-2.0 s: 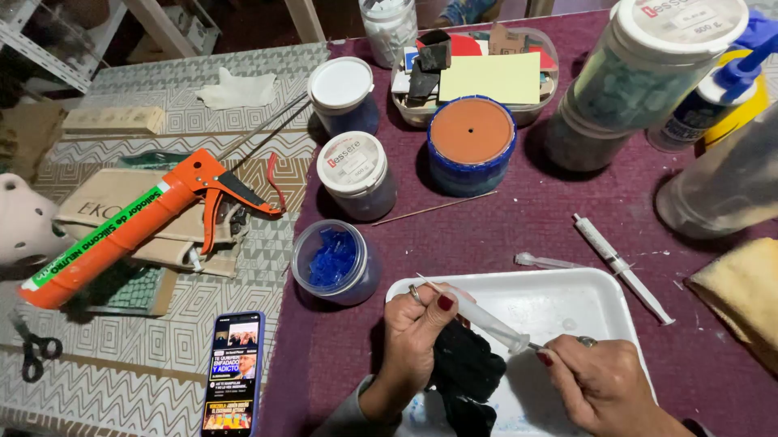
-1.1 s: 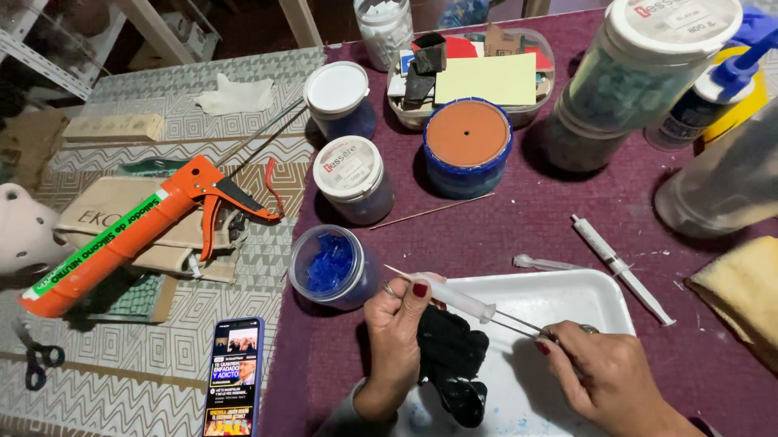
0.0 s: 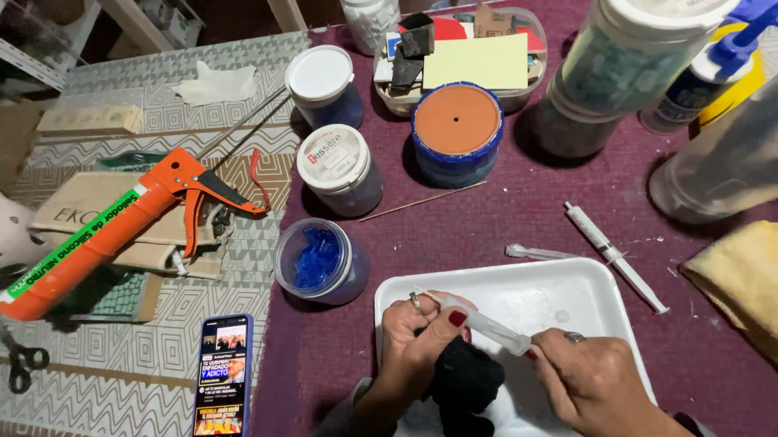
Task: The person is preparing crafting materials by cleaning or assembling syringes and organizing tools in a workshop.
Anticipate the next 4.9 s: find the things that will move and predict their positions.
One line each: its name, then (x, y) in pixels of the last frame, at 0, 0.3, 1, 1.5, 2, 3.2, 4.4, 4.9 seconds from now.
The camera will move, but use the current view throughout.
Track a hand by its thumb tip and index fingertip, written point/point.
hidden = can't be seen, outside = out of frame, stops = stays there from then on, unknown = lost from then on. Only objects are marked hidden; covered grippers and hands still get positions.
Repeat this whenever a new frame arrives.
clear syringe barrel with toothpick: (486, 325) (486, 326) (480, 327) (475, 325) (472, 324) (459, 314) (426, 290) (479, 305)
black glove: (466, 380) (459, 381) (456, 384) (454, 379) (452, 380) (442, 370) (428, 351) (463, 369)
metal tweezers: (530, 350) (530, 350) (530, 351) (526, 350) (525, 350) (519, 342) (517, 333) (532, 325)
left hand: (461, 317)/(468, 326) (456, 309)/(470, 320) (448, 306)/(464, 323) (446, 305)/(464, 318) (441, 303)/(462, 315) (426, 291)/(447, 301) (392, 268)/(411, 288) (450, 297)/(463, 294)
right hand: (540, 350)/(540, 360) (540, 350)/(540, 367) (539, 354)/(533, 368) (538, 356)/(531, 367) (537, 355)/(532, 367) (536, 354)/(534, 370) (543, 348)/(536, 357) (536, 335)/(535, 332)

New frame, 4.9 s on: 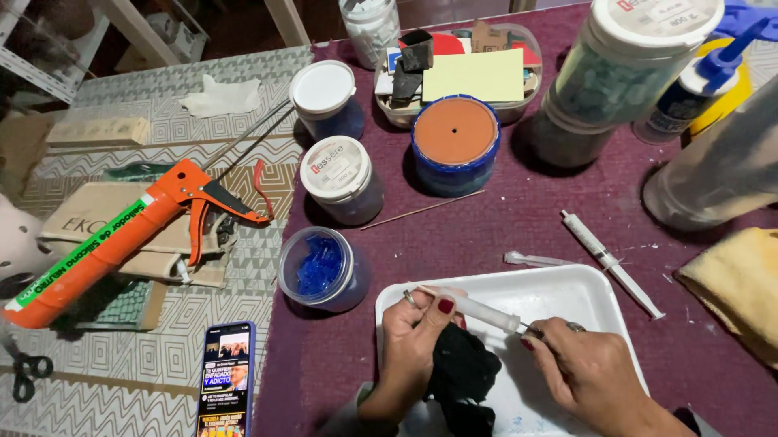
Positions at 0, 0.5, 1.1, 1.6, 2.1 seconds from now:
clear syringe barrel with toothpick: (479, 311) (485, 325) (487, 329) (479, 328) (474, 325)
metal tweezers: (531, 331) (527, 349) stops
left hand: (450, 302)/(463, 300) (461, 317)/(471, 326) (453, 314)/(468, 326) (445, 310)/(463, 323) (441, 304)/(460, 320)
right hand: (535, 341)/(534, 338) (528, 355)/(531, 345) (543, 349)/(545, 367) (544, 351)/(541, 366) (541, 353)/(539, 364)

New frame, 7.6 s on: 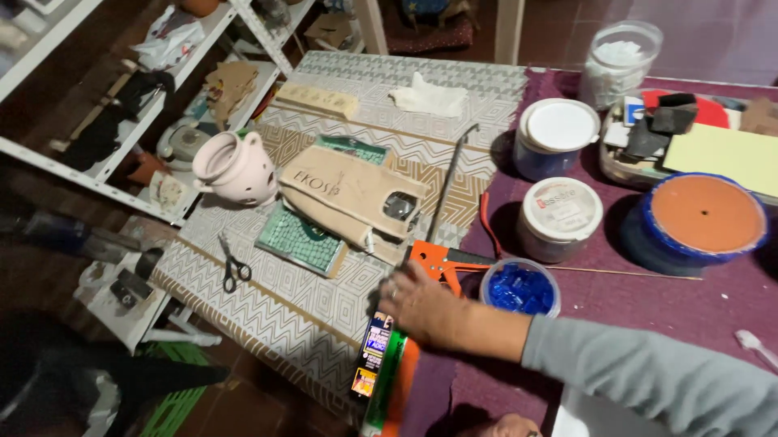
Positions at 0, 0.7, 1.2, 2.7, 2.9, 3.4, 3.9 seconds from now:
clear syringe barrel with toothpick: hidden (343, 249) (323, 272) outside outside (392, 423) outside
black glove: hidden (353, 311) (325, 337) outside outside outside outside
orange caulking gun: (411, 310) (436, 343) stops
beige canvas tool bag: (350, 198) (343, 193) (397, 198) (403, 207) (403, 214) (364, 295) (367, 325)
left hand: (505, 433)/(484, 427) (323, 221)/(347, 238) (297, 233)/(322, 255) outside outside (378, 405)/(370, 386) outside/(360, 421)
right hand: (408, 322)/(391, 299) (366, 141)/(375, 131) (393, 116)/(393, 116) (427, 182)/(439, 172) (430, 175)/(439, 163) (354, 213)/(355, 191) (401, 343)/(383, 329)

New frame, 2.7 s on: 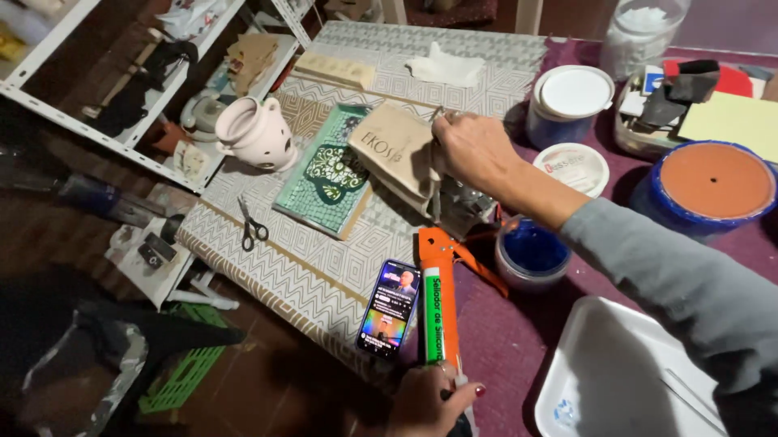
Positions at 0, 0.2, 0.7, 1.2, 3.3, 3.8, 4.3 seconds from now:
clear syringe barrel with toothpick: (467, 404) (469, 401) (394, 359) (377, 387) (439, 394) (302, 308) (277, 315)
black glove: (455, 427) outside (373, 395) (373, 436) (400, 409) (275, 346) (287, 332)
beige canvas tool bag: (413, 164) (413, 170) (372, 237) (374, 261) (413, 287) (405, 285) (394, 289)
left hand: (475, 388)/(454, 397) (479, 386)/(459, 399) (382, 342)/(376, 328) (362, 369)/(365, 355) (438, 340)/(418, 321) (296, 278)/(307, 275) (265, 282)/(290, 279)
right hand: (437, 140)/(449, 130) (441, 133)/(450, 120) (366, 159)/(367, 136) (403, 276)/(388, 262) (503, 392)/(486, 356) (484, 361)/(479, 335) (498, 385)/(480, 354)

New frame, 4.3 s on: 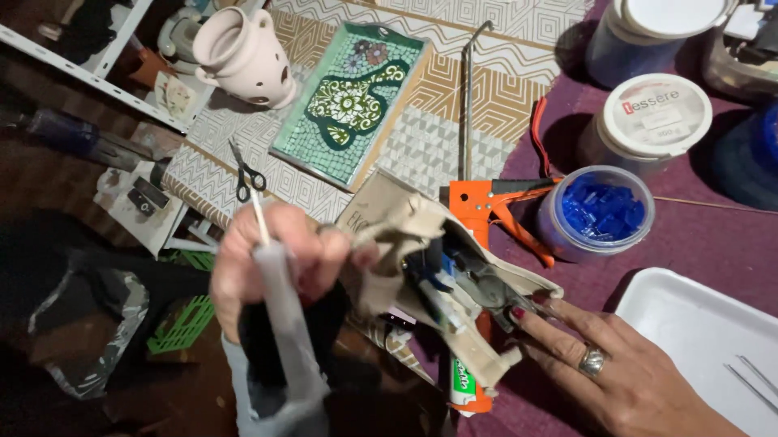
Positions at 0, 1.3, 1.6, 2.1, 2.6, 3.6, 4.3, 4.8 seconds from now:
clear syringe barrel with toothpick: (288, 322) (266, 201) (361, 364) (380, 224) (341, 43) hidden hidden hidden
black glove: (304, 346) (221, 264) (284, 394) (322, 288) (312, 131) hidden hidden hidden
beige canvas tool bag: (432, 267) (428, 221) (424, 286) (449, 257) (452, 119) hidden outside hidden
left hand: (269, 275)/(304, 266) (241, 165)/(245, 169) (358, 358)/(379, 318) (358, 171)/(322, 189) outside unknown
right hand: (551, 379)/(529, 342) (555, 286)/(529, 263) (522, 386)/(499, 365) (547, 361)/(512, 317) (489, 388)/(472, 360) outside outside outside

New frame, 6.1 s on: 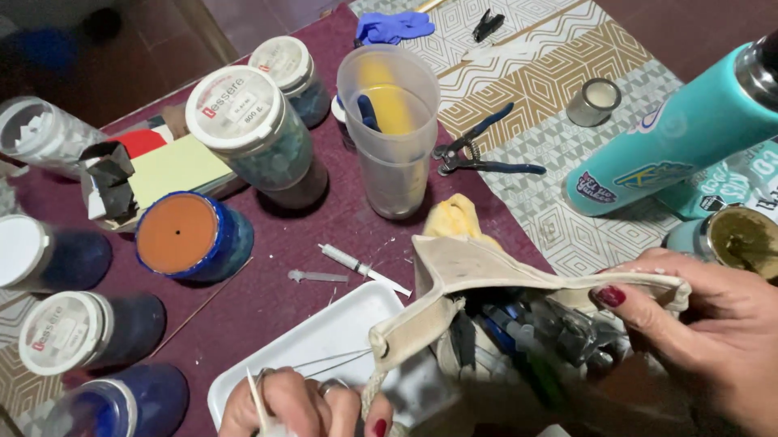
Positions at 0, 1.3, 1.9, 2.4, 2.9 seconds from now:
clear syringe barrel with toothpick: (274, 429) (211, 403) (221, 351) outside hidden
beige canvas tool bag: (517, 328) (506, 315) (491, 284) (510, 312) outside
left hand: (279, 428)/outside (180, 399)/(244, 397) (235, 349)/(247, 357) (271, 436)/outside unknown
right hand: (609, 301)/(599, 296) (605, 254)/(594, 240) (601, 262)/(587, 241) (600, 233)/(587, 200) (313, 205)/(292, 195)

